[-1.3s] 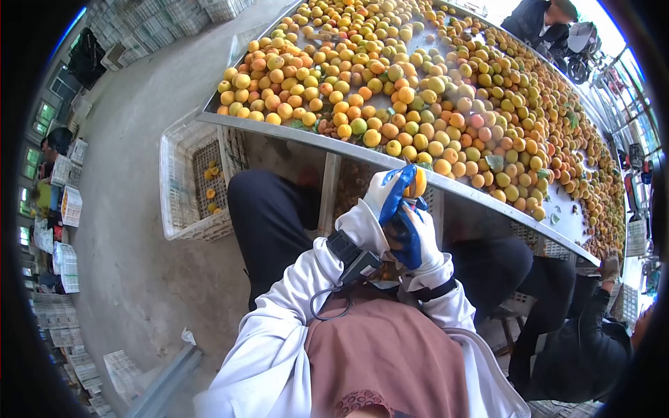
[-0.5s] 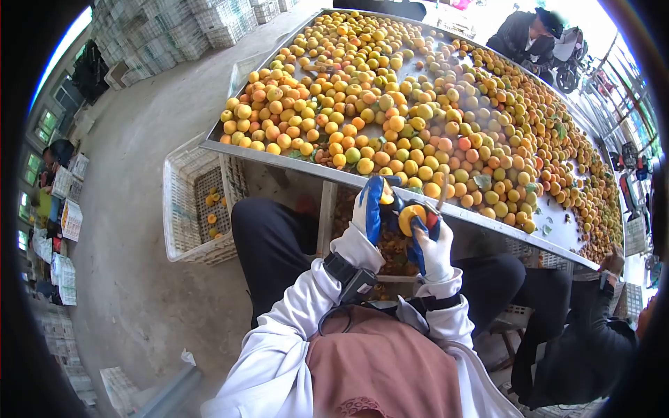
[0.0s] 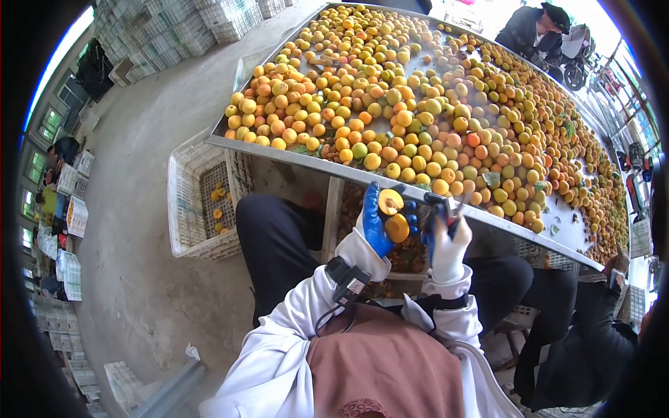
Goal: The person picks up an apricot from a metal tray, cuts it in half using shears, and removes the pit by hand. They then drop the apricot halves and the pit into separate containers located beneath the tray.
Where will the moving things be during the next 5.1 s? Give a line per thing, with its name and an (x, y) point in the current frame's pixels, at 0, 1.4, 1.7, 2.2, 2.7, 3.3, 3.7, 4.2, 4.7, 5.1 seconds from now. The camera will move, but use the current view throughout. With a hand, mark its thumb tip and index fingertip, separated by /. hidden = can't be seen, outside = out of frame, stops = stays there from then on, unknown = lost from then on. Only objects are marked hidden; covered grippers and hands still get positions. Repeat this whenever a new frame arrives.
red-handled curved knife: (452, 217) (478, 208) (471, 211) (455, 229) (431, 204) (430, 206) (434, 206) (430, 201) (452, 156) (468, 164)
wooden-handled pitting tool: hidden (442, 208) (435, 209) (418, 230) hidden hidden hidden hidden hidden hidden
yellow-orange apricot: (393, 214) (418, 234) (412, 237) (399, 260) (415, 203) (405, 204) (398, 205) hidden hidden hidden
left hand: (371, 186)/(403, 191) (417, 211)/(421, 217) (407, 208)/(418, 217) (427, 249)/(430, 224) (418, 206)/(415, 178) (417, 229)/(426, 201) (392, 179)/(408, 182) (415, 195)/(415, 168) (300, 101)/(302, 88) (247, 126)/(243, 110)
right hand: (433, 213)/(434, 203) (470, 195)/(456, 200) (456, 205)/(440, 211) (443, 223)/(424, 240) (417, 213)/(408, 218) (419, 219)/(410, 218) (416, 218)/(407, 214) (414, 200)/(416, 201) (435, 169)/(440, 155) (465, 168)/(469, 157)

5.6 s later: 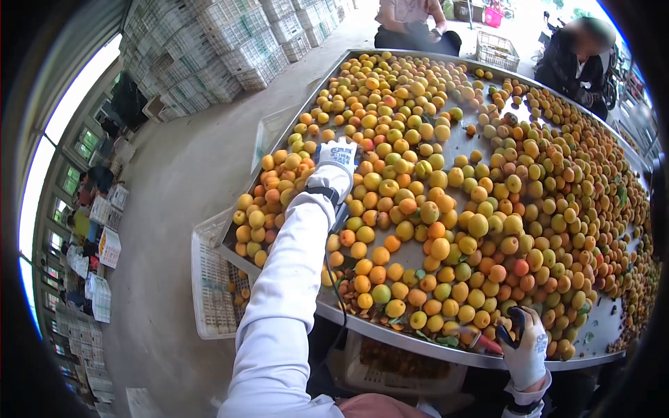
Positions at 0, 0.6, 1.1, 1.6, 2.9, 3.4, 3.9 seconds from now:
wooden-handled pitting tool: (351, 148) (356, 152) (366, 146) (367, 152) (502, 307) (527, 339) hidden
left hand: (354, 161)/(351, 150) (341, 158)/(345, 148) (352, 154)/(363, 147) (366, 128)/(364, 125) (495, 297)/(498, 295) (514, 346)/(518, 342) (481, 354)/(491, 338)
right hand: (502, 334)/(517, 311) (497, 344)/(507, 322) (495, 343)/(507, 321) (498, 346)/(509, 328) (559, 325)/(549, 313) (523, 363)/(539, 333) unknown

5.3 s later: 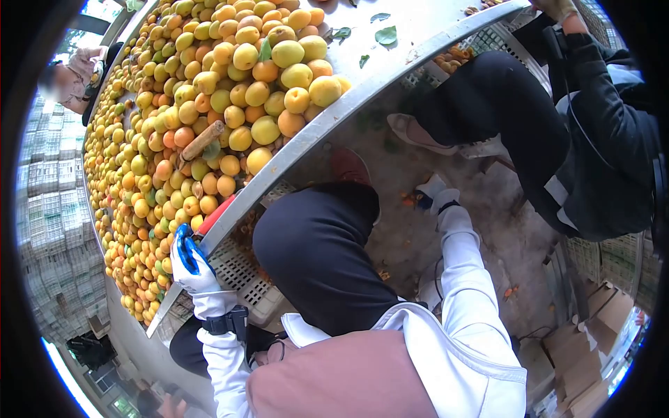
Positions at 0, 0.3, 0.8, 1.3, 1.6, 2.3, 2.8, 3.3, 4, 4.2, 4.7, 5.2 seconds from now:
wooden-handled pitting tool: (421, 199) (425, 196) (415, 203) (418, 221) (418, 210) hidden hidden hidden hidden hidden (473, 189) (205, 208)
yellow-orange apricot: hidden hidden hidden hidden hidden hidden hidden hidden hidden hidden (135, 208) (121, 325)
left hand: (186, 241)/(182, 228) (187, 242)/(182, 229) (188, 241)/(182, 230) (187, 242)/(180, 230) (186, 242)/(179, 230) (188, 244)/(175, 234) (146, 198)/(126, 180) (182, 115)/(175, 101) (112, 180)/(106, 165) (121, 191)/(112, 180) (137, 210)/(130, 199) (118, 333)/(113, 312)
right hand: (417, 189)/(428, 181) (415, 201)/(427, 189) (408, 194)/(423, 188) (406, 220)/(420, 213) (407, 201)/(416, 198) (408, 220)/(421, 213) (414, 199)/(432, 194) (429, 175)/(442, 169) (416, 187)/(425, 185) (412, 202)/(421, 197) (446, 189)/(452, 170) (192, 209)/(175, 213)

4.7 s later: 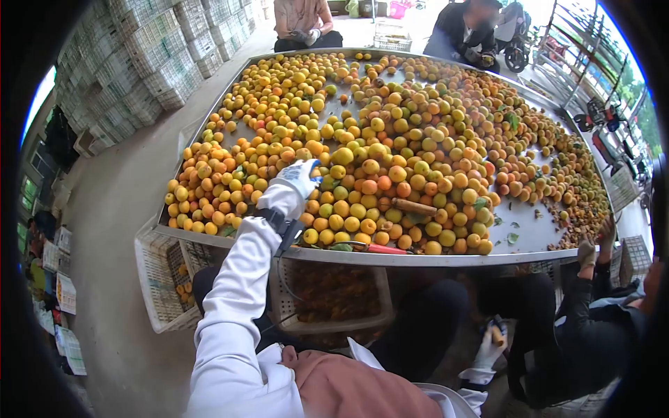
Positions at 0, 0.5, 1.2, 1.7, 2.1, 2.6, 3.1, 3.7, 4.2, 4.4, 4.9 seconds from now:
red-handled curved knife: (376, 249) (376, 249) (368, 242) (365, 244) (378, 247) (373, 230) (338, 273) (343, 273) (351, 259) (346, 260) (346, 261)
wooden-handled pitting tool: (497, 334) (414, 251) hidden hidden hidden hidden (406, 244) stops
yellow-orange apricot: (315, 172) (263, 228) (252, 262) (271, 257) (278, 255) (282, 254) (297, 255) (300, 259) (326, 255) (325, 256) (328, 251)
left hand: (319, 177)/(315, 162) (250, 227)/(266, 211) (246, 271)/(260, 239) (263, 263)/(270, 237) (274, 266)/(280, 239) (283, 261)/(284, 235) (298, 265)/(301, 239) (301, 268)/(307, 244) (321, 262)/(333, 243) (328, 265)/(333, 245) (327, 255)/(332, 239)
right hand: (489, 325)/(496, 319) (418, 242)/(403, 232) (371, 252)/(382, 243) (370, 251)/(376, 237) (370, 253)/(379, 242) (374, 229)/(370, 235) (334, 293)/(336, 275) (343, 293)/(339, 284) (345, 280)/(340, 275) stops

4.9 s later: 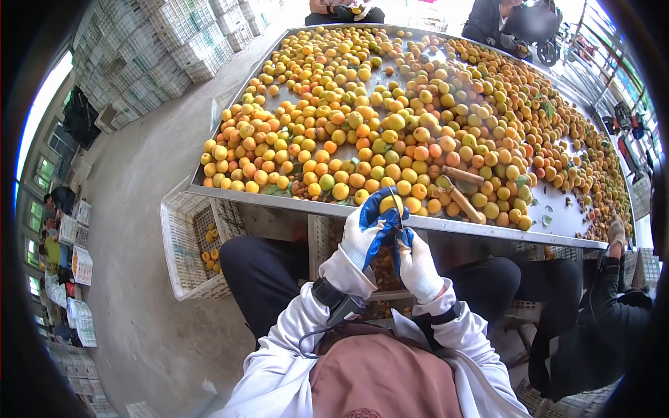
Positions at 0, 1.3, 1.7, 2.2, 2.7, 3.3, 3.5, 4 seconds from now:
red-handled curved knife: (400, 222) (409, 220) (401, 227) (438, 174) (442, 185) (468, 159) (487, 176) (465, 200)
wooden-handled pitting tool: (464, 205) (464, 205) (464, 205) (464, 205) (464, 205) (434, 176) (442, 185) (431, 197)
yellow-orange apricot: (391, 206) (409, 205) (398, 206) (411, 195) (399, 185) (395, 205) (412, 218) (419, 221)
left hand: (392, 209)/(394, 195) (403, 201)/(412, 208) (399, 201)/(403, 210) (418, 203)/(412, 180) (373, 162)/(389, 168) (377, 175)/(401, 182) (403, 186)/(424, 199) (416, 199)/(425, 199)
right hand: (399, 237)/(392, 235) (404, 229)/(397, 231) (403, 229)/(395, 242) (429, 182)/(421, 176) (419, 190)/(420, 177) (448, 158)/(440, 149) (471, 165)/(459, 154) (448, 186)/(446, 178)

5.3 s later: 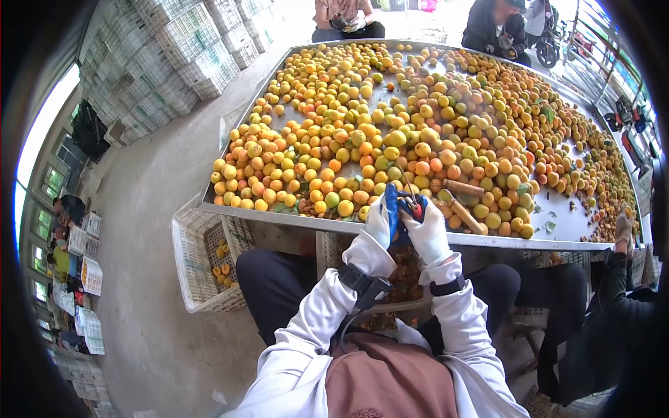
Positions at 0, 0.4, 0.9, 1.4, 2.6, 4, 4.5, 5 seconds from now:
red-handled curved knife: (414, 207) (403, 221) (422, 220) (439, 212) (397, 197) hidden hidden hidden
yellow-orange apricot: hidden hidden hidden hidden (371, 200) (357, 211) (390, 220) (372, 258)
left hand: (388, 185)/(405, 195) (329, 182)/(337, 183) (227, 197)/(214, 183) (376, 134)/(368, 122) (376, 205)/(376, 195) (368, 206)/(365, 203) (402, 232)/(387, 213) (382, 273)/(366, 253)
right hand: (400, 210)/(408, 201) (393, 226)/(395, 214) (411, 225)/(417, 218) (429, 218)/(436, 210) (394, 226)/(390, 211) (360, 241)/(360, 231) (394, 222)/(389, 226) (397, 223)/(383, 223)

